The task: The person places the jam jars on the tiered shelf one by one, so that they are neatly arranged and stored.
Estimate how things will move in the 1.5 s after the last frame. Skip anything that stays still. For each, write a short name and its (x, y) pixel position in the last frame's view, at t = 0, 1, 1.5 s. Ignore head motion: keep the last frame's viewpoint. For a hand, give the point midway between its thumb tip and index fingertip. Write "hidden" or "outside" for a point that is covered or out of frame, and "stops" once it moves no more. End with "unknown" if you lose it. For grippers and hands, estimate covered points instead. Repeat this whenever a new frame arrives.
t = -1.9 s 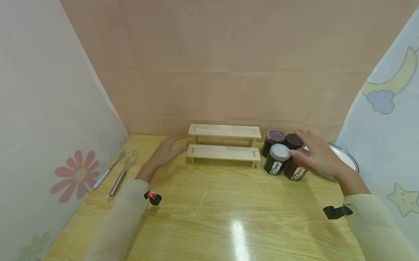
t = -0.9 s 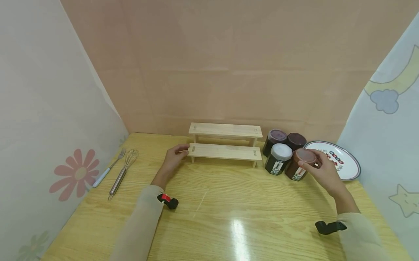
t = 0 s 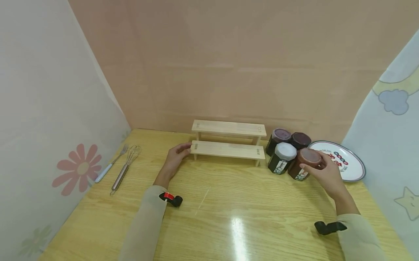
red jam jar: (304, 165) (327, 149) (300, 127)
right hand: (313, 158) (336, 141) (308, 118)

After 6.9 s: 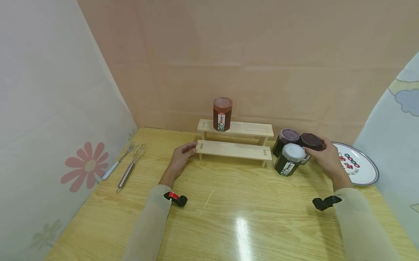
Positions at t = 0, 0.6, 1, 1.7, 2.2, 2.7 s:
dark jam jar with dark lid: (308, 147) (310, 145) (316, 140) (317, 130) (306, 126) (289, 120)
right hand: (315, 142) (317, 138) (322, 133) (326, 122) (313, 116) (295, 110)

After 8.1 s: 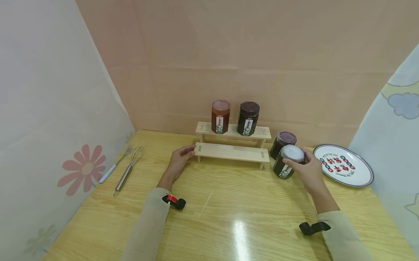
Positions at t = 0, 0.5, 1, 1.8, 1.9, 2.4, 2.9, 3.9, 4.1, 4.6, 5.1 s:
dark jam jar with white lid: (288, 162) (289, 157) (276, 153) (250, 145) (248, 145) (238, 146) (230, 145) (222, 144) (222, 143) (221, 143) (219, 141)
right hand: (296, 154) (297, 149) (283, 142) (254, 136) (252, 136) (241, 137) (232, 136) (223, 134) stops

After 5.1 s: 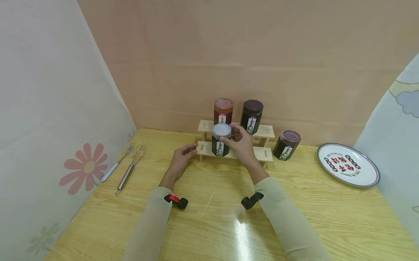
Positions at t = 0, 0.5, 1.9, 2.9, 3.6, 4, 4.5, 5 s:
right hand: (228, 132) (227, 131) (272, 131) (301, 133) (297, 136) (296, 136) (298, 138) (301, 137)

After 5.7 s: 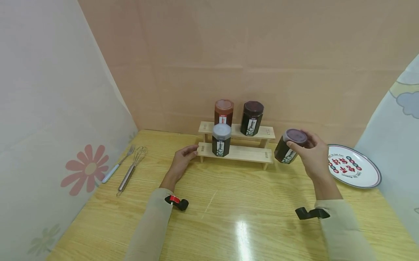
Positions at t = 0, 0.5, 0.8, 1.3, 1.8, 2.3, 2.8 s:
dark jam jar with purple lid: (290, 146) (277, 147) (269, 148) (260, 147) (259, 146) (259, 146) (253, 144)
right hand: (300, 136) (286, 137) (277, 138) (267, 137) (268, 137) (269, 138) (262, 136)

